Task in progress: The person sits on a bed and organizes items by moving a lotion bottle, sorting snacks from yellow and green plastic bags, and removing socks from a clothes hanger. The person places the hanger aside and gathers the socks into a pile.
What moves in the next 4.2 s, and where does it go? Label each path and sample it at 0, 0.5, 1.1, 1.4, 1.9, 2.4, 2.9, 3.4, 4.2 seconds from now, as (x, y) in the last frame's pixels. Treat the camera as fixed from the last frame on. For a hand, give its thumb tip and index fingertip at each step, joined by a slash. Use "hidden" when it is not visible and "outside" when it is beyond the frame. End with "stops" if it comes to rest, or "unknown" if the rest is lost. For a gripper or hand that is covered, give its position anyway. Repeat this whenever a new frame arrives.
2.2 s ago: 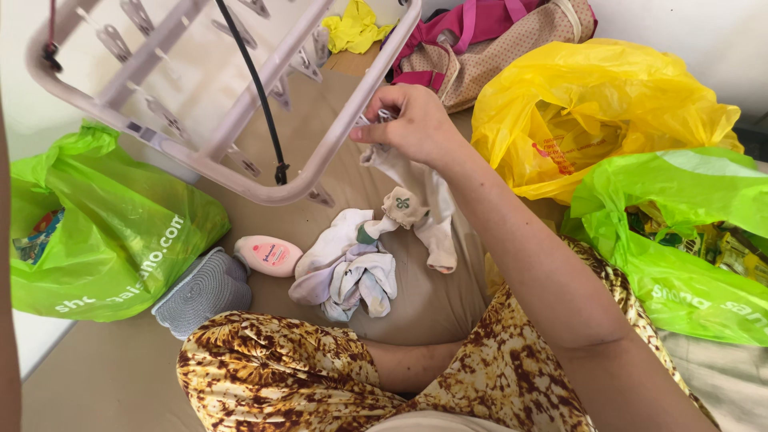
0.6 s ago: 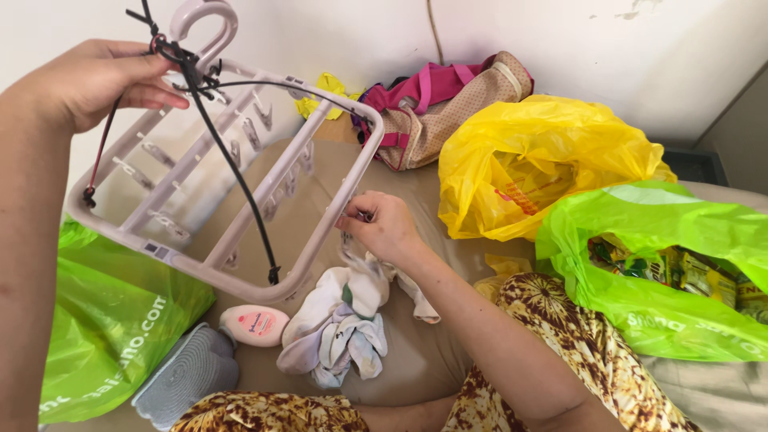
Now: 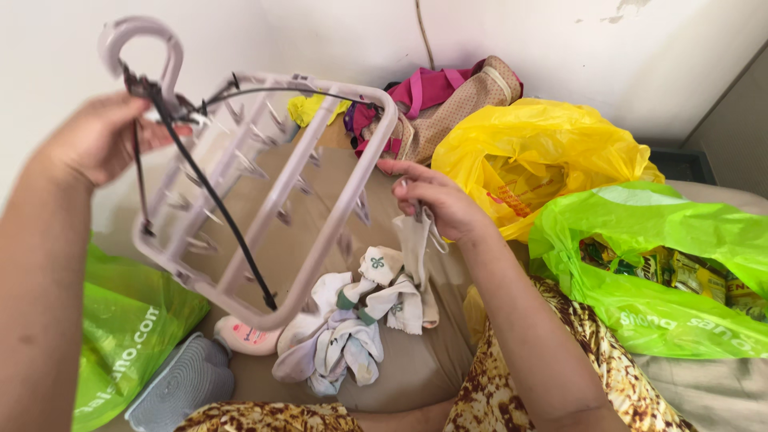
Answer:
pale lilac clip hanger: (264, 192) (273, 257) (256, 289) (270, 290) (282, 294) (277, 233) (272, 236) (291, 236) (264, 185)
plain off-white sock: (415, 246) (422, 249) (368, 263) (374, 256) (384, 245) (393, 236) (388, 274) (383, 292) (306, 287)
left hand: (145, 98)/(166, 101) (163, 181)/(197, 175) (225, 244)/(255, 233) (213, 260)/(238, 257) (193, 240)/(202, 225) (208, 222)/(211, 224) (301, 274)/(313, 257) (316, 263)/(307, 252) (218, 231)/(208, 224)
right hand: (403, 194)/(381, 168) (404, 174)/(391, 170) (303, 179)/(308, 149) (301, 191)/(306, 167) (304, 201)/(309, 179) (320, 159)/(332, 131) (373, 215)/(360, 203) (364, 264)/(349, 257) (266, 220)/(279, 209)

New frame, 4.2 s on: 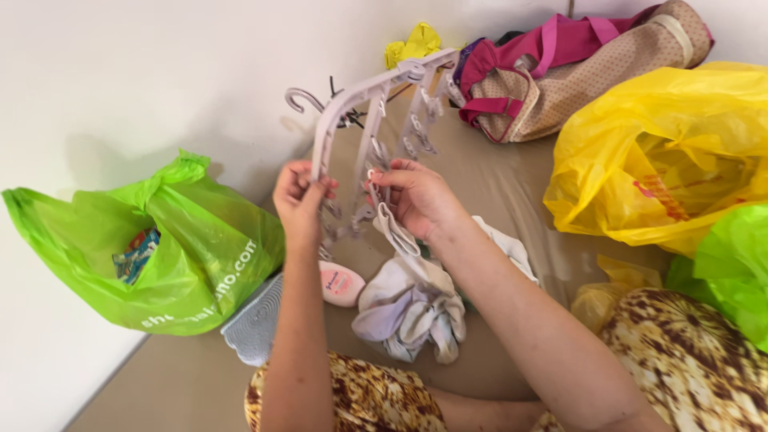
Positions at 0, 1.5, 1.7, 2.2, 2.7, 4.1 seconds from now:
pale lilac clip hanger: (378, 132) (382, 133) (380, 136) (370, 134) (390, 136) (404, 141)
plain off-white sock: (410, 258) (392, 272) (387, 279) (385, 263) (388, 267) (397, 263)
left hand: (324, 178)/(316, 168) (348, 196)/(345, 180) (348, 196)/(347, 181) (340, 193)/(339, 189) (337, 196)/(350, 177) (350, 200)/(371, 181)
right hand: (379, 176)/(393, 164) (361, 178)/(373, 176) (358, 180)/(370, 181) (365, 195)/(354, 207) (365, 196)/(362, 204) (377, 208)/(370, 216)

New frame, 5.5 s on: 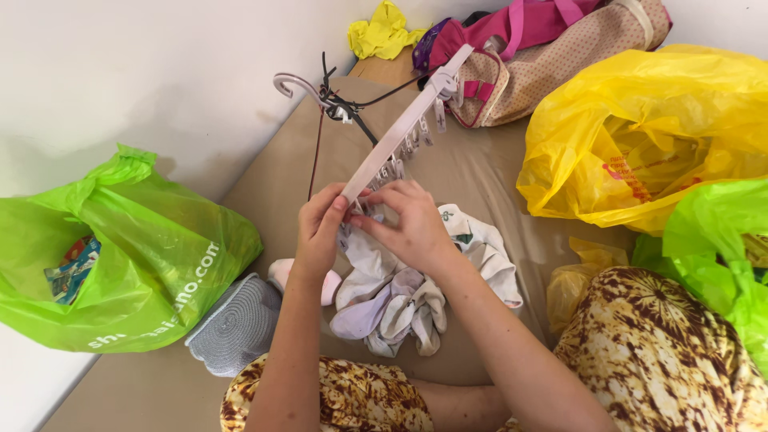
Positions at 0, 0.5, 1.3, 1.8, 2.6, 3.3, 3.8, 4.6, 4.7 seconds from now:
pale lilac clip hanger: (396, 138) (397, 143) (446, 194) (481, 228) (447, 202) (273, 144) (277, 154) (276, 168) (276, 168)
white sock with green heel and clover: (454, 223) (454, 223) (454, 223) (454, 223) (454, 223) (423, 221) (444, 210) (460, 219) (447, 225)
white sock with green heel and toe: hidden hidden hidden hidden hidden (402, 257) (402, 257) (441, 256) (432, 255)
left hand: (342, 199)/(362, 195) (353, 200)/(367, 195) (326, 188)/(319, 183) (350, 159)/(364, 150) (404, 190)/(375, 144) (273, 120)/(224, 97) (259, 142)/(215, 144) (442, 252)/(440, 245) (427, 248)/(420, 247)
right hand: (357, 226)/(366, 203) (377, 232)/(382, 212) (540, 151)/(518, 131) (683, 178)/(622, 116) (588, 125)/(590, 102) (420, 211)/(420, 192) (449, 201)/(450, 196) (465, 202)/(473, 191) (455, 238)/(467, 203)

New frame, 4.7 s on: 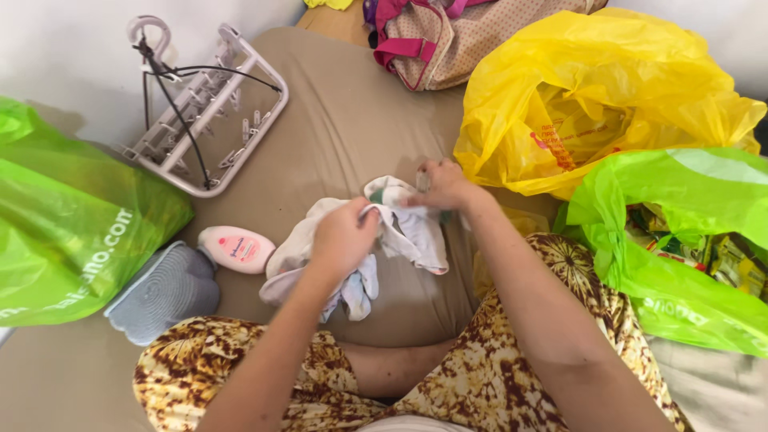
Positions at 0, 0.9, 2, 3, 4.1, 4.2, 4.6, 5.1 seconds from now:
white sock with green heel and clover: (402, 192) (432, 178) (400, 195) (394, 229) (376, 218) (379, 221) (353, 208) (352, 193)
white sock with green heel and toe: (382, 222) (341, 215) (359, 212) (373, 222) (367, 218) (372, 221) (348, 207) (336, 193)
left hand: (374, 214)/(368, 213) (372, 243)/(372, 228) (359, 203)/(351, 198) (378, 224)/(380, 217) (369, 211)/(369, 205) (377, 218)/(375, 213) (366, 206)/(352, 197) (317, 186)/(334, 179)
right hand: (408, 205)/(423, 170) (436, 190)/(434, 162) (411, 201)/(397, 182) (391, 238)/(399, 233) (390, 221)/(395, 223) (388, 227)/(397, 228) (370, 227)/(379, 221) (402, 177)/(374, 190)

